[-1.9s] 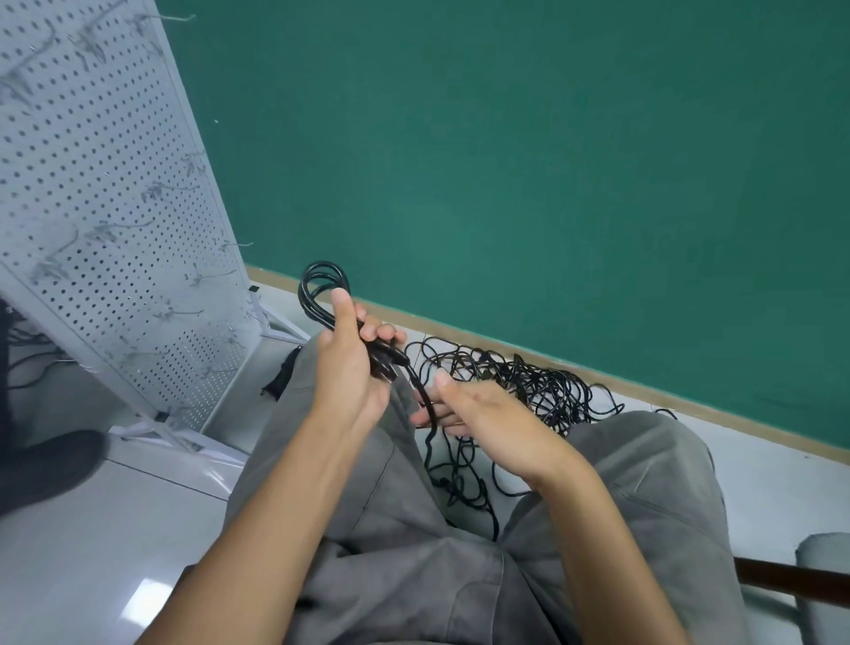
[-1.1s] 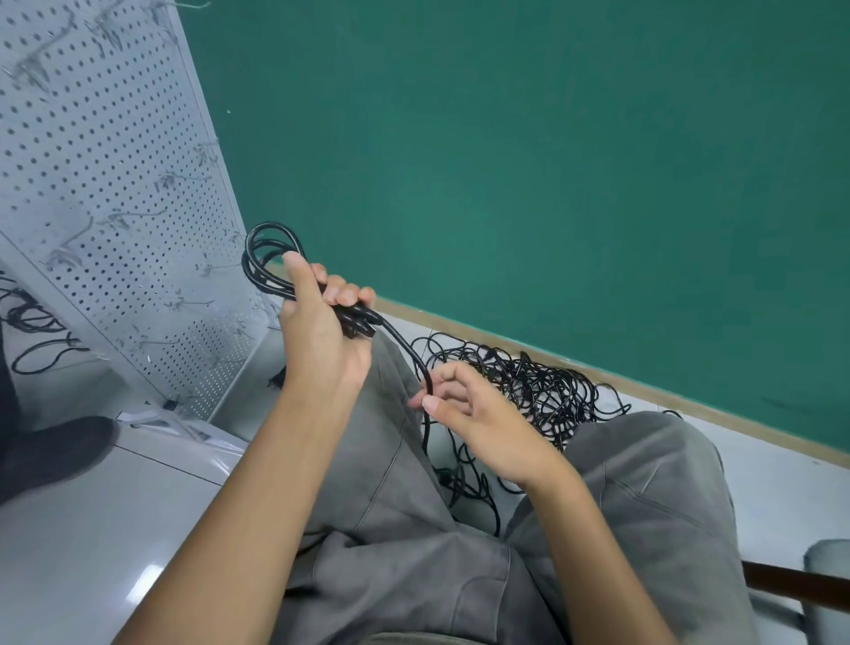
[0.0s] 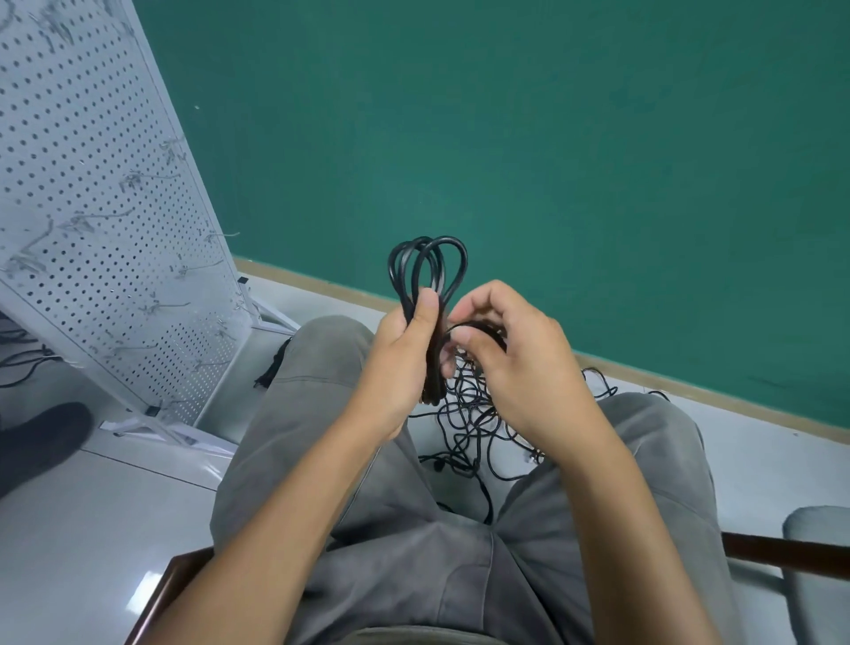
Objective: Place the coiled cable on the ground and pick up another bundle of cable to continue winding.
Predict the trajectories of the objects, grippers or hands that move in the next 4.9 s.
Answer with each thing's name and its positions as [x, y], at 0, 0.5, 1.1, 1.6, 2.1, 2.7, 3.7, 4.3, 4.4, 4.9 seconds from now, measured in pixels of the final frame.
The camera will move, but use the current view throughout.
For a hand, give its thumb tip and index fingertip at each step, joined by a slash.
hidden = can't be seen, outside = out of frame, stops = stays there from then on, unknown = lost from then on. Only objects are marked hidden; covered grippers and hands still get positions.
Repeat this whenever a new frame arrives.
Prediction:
coiled black cable: [429, 309] [435, 319] [436, 316] [456, 331] [461, 348] [454, 349] [296, 295] [433, 328] [443, 330] [393, 306]
left hand: [432, 284]/[455, 329] [464, 306]/[463, 339] [457, 305]/[459, 346] [474, 324]/[488, 343] [489, 351]/[492, 384] [489, 340]/[468, 379] [316, 264]/[339, 301] [453, 307]/[457, 358] [459, 304]/[459, 369] [426, 293]/[415, 328]
right hand: [462, 330]/[459, 325] [487, 326]/[494, 313] [489, 320]/[495, 316] [495, 300]/[500, 298] [490, 293]/[487, 298] [492, 293]/[459, 320] [436, 387]/[443, 406] [469, 337]/[487, 311] [468, 338]/[494, 313] [467, 382]/[464, 379]

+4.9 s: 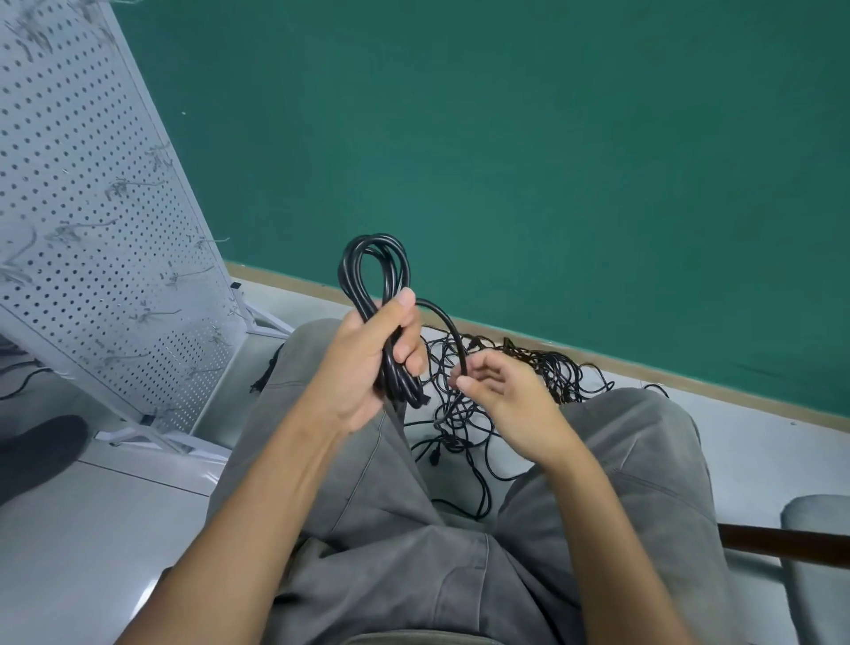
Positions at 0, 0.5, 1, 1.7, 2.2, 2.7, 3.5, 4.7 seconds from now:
coiled black cable: [382, 309] [380, 302] [442, 221] outside outside [452, 181] [399, 280] [386, 301]
left hand: [414, 295]/[405, 330] [411, 284]/[399, 322] [468, 202]/[463, 243] outside outside [478, 160]/[469, 200] [446, 260]/[418, 308] [414, 268]/[414, 299]
right hand: [460, 382]/[456, 379] [460, 411]/[455, 416] [649, 114]/[644, 111] unknown

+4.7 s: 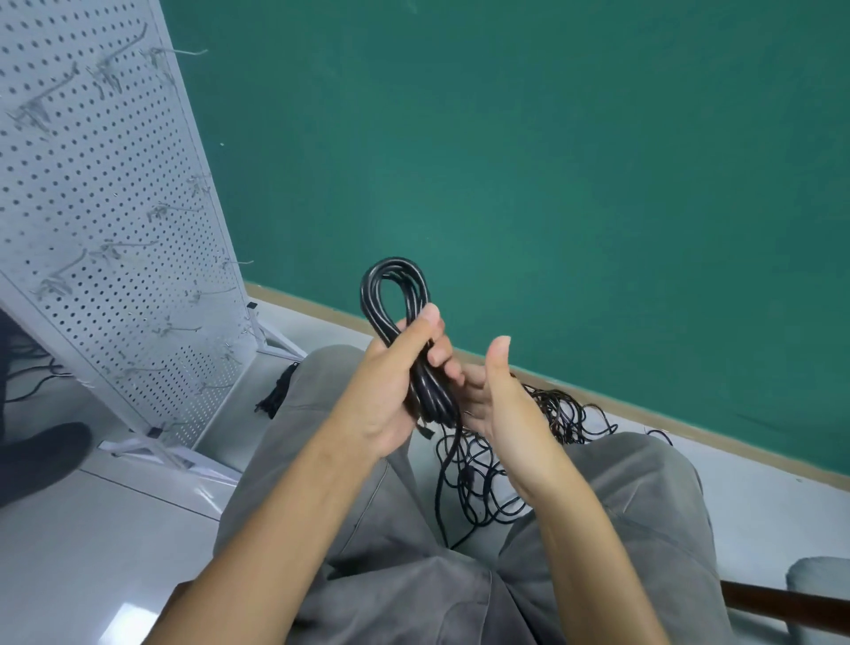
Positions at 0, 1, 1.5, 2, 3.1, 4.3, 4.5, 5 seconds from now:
coiled black cable: [409, 338] [406, 339] [457, 366] [434, 360] [460, 381] [406, 349] [433, 364] [442, 378]
left hand: [438, 310]/[436, 338] [428, 327]/[422, 369] [500, 351]/[486, 398] [476, 365]/[447, 380] [501, 377]/[512, 392] [435, 329]/[437, 378] [459, 346]/[459, 389] [468, 360]/[466, 396]
right hand: [498, 334]/[424, 373] [461, 406]/[416, 386] [477, 375]/[521, 389] [493, 399]/[494, 393] [503, 349]/[515, 358] [489, 418]/[445, 402] [482, 408]/[481, 392] [491, 398]/[490, 395]

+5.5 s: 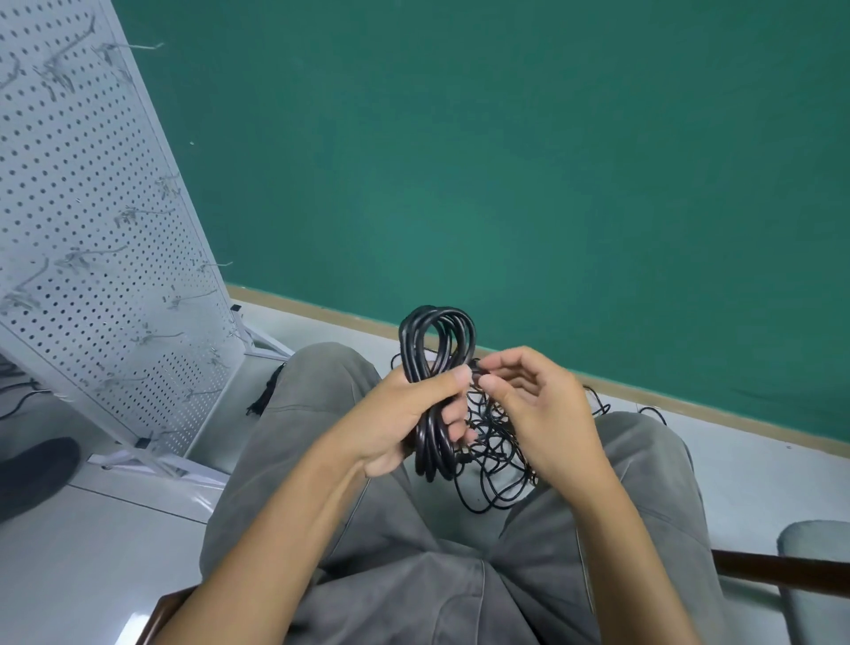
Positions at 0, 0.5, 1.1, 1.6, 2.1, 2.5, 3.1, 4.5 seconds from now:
coiled black cable: [436, 378] [416, 360] [427, 373] [432, 383] [359, 350] [309, 335] [304, 332] [416, 358]
left hand: [476, 371]/[471, 398] [455, 353]/[441, 382] [460, 364]/[474, 355] [476, 389]/[493, 377] [377, 307]/[379, 346] [310, 296]/[333, 327] [292, 293]/[321, 323] [441, 328]/[443, 379]
right hand: [482, 381]/[483, 374] [474, 378]/[473, 374] [470, 357]/[468, 355] [465, 357]/[476, 366] [445, 362]/[397, 380] [395, 422]/[380, 439] [389, 424]/[390, 419] [479, 337]/[459, 371]

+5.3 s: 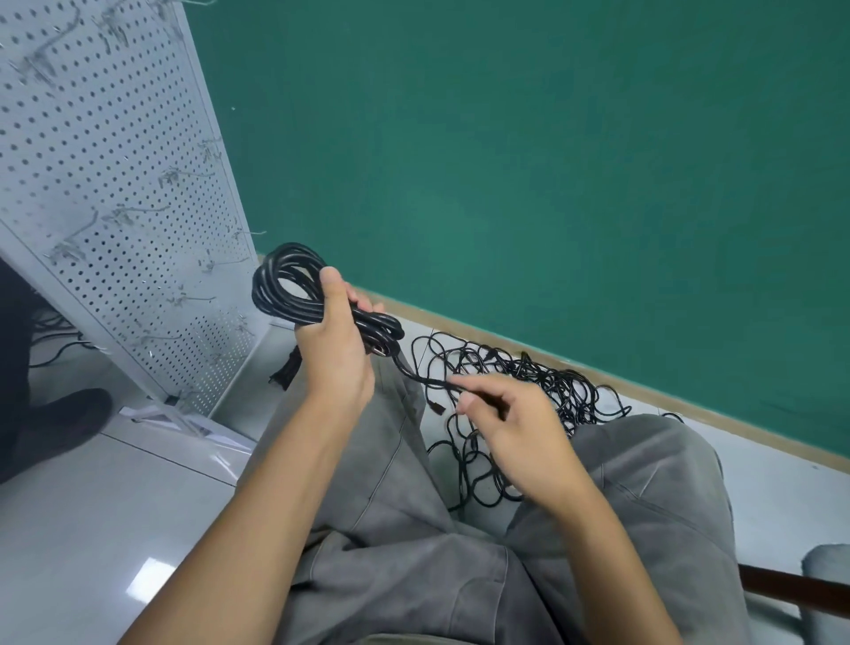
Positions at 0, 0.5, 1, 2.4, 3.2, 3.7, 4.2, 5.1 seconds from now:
coiled black cable: [324, 301] [395, 323] [441, 340] [436, 331] [464, 351] [441, 334] [411, 271] [508, 153]
left hand: [330, 268]/[354, 299] [414, 290]/[429, 335] [458, 299]/[485, 341] [473, 311]/[463, 345] [501, 344]/[519, 345] [474, 311]/[468, 348] [435, 246]/[437, 279] [537, 117]/[543, 155]
right hand: [467, 396]/[445, 381] [473, 362]/[437, 355] [477, 342]/[497, 334] [483, 369]/[489, 364] [511, 320]/[509, 314] [492, 334]/[476, 350] [499, 388]/[506, 414] [535, 346]/[535, 322]

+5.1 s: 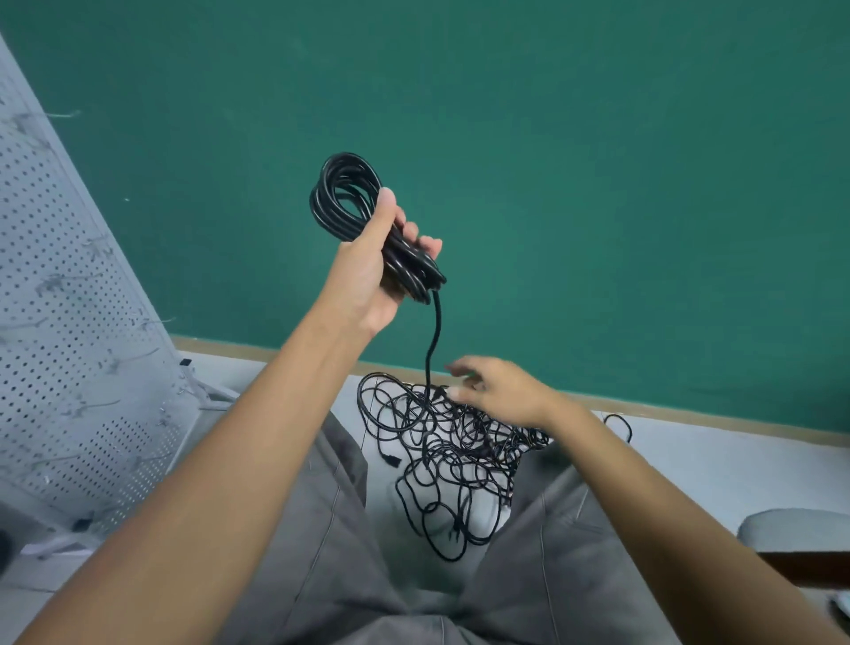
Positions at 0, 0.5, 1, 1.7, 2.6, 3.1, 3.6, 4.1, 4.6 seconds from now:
coiled black cable: [373, 229] [357, 241] [314, 285] [399, 349] [358, 406] [364, 419] [344, 405] [278, 391] [260, 388]
left hand: [393, 195]/[404, 227] [372, 205]/[384, 238] [328, 255]/[341, 283] [423, 319]/[433, 360] [409, 403]/[389, 422] [417, 422]/[422, 402] [390, 385]/[384, 413] [311, 352]/[309, 382] [292, 355]/[288, 379]
right hand: [449, 392]/[448, 367] [438, 340]/[437, 349] [413, 383]/[397, 364] [428, 352]/[438, 350] [434, 375]/[428, 372] [393, 366]/[400, 375] [406, 366]/[391, 393] [391, 428]/[361, 469] [373, 484]/[385, 493]

